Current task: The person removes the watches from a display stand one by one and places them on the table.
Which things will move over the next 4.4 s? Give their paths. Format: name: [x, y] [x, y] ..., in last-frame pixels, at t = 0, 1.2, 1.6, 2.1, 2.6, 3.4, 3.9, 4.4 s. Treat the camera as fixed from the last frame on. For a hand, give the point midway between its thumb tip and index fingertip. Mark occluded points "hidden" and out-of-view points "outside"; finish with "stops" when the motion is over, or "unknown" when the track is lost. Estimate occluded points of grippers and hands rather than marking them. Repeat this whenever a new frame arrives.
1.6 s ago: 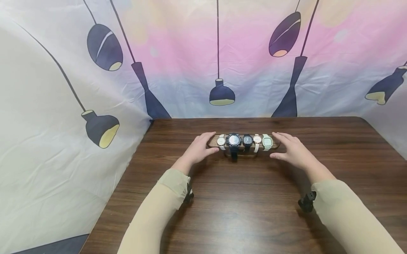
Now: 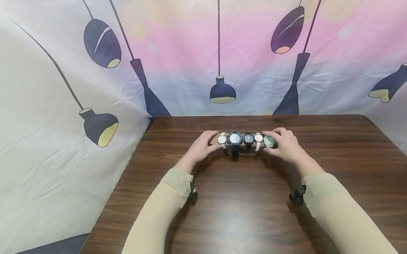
mint green digital watch: [269, 141] [280, 141] [281, 142] [284, 142] [283, 144] [269, 156] [254, 163] [246, 165]
right hand: [260, 141] [272, 141] [272, 141] [276, 143] [276, 144] [261, 156] [246, 163] [238, 166]

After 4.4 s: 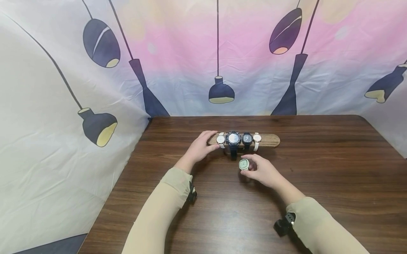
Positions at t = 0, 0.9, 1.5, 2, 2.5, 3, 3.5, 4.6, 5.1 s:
mint green digital watch: [244, 164] [229, 170] [224, 171] [221, 174] [218, 174] [221, 175] [226, 175] stops
right hand: [236, 166] [222, 170] [217, 172] [213, 174] [211, 176] [213, 171] [223, 165] [247, 149] [255, 144]

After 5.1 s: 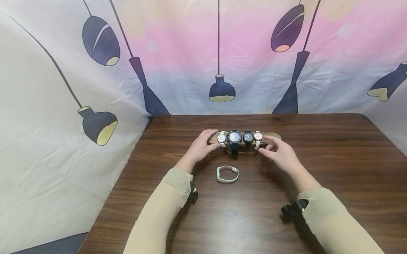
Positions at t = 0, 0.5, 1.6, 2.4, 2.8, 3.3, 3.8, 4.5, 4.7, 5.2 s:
rose gold watch with white strap: [258, 138] [258, 138] [258, 138] [258, 137] [260, 137] [262, 137] [265, 138] [270, 138] stops
right hand: [256, 143] [261, 139] [256, 137] [250, 137] [252, 137] [255, 138] [259, 139] [264, 139] stops

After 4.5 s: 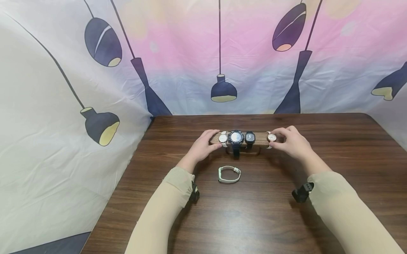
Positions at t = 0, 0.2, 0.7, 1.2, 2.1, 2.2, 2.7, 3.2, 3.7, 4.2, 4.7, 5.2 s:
rose gold watch with white strap: [272, 138] [273, 138] [274, 139] [273, 139] [273, 139] [273, 139] [274, 139] [275, 139] [279, 139] [282, 139] [283, 140] [286, 141]
right hand: [266, 140] [266, 140] [268, 140] [267, 138] [265, 138] [265, 138] [265, 139] [267, 139] [270, 139] [272, 139] [274, 139] [277, 140]

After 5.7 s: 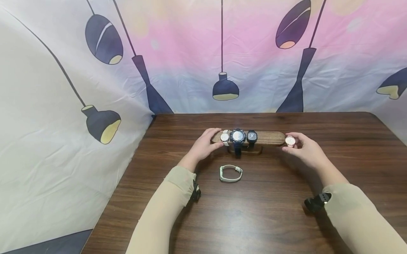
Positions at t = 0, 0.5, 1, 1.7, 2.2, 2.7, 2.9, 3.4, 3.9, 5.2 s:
rose gold watch with white strap: [290, 141] [288, 145] [279, 151] [268, 161] [263, 164] [260, 166] [258, 167] [255, 169] [253, 170] [254, 173]
right hand: [281, 142] [279, 146] [270, 152] [259, 163] [255, 166] [252, 169] [251, 170] [248, 171] stops

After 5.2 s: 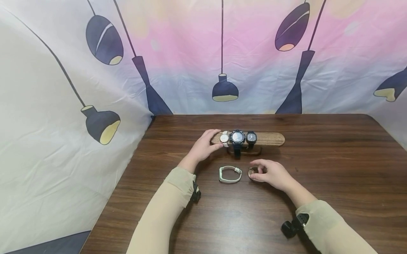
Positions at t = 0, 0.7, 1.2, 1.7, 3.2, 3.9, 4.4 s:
right hand: [245, 171] [250, 166] [251, 170] [250, 172] [255, 144] [254, 138] [251, 138]

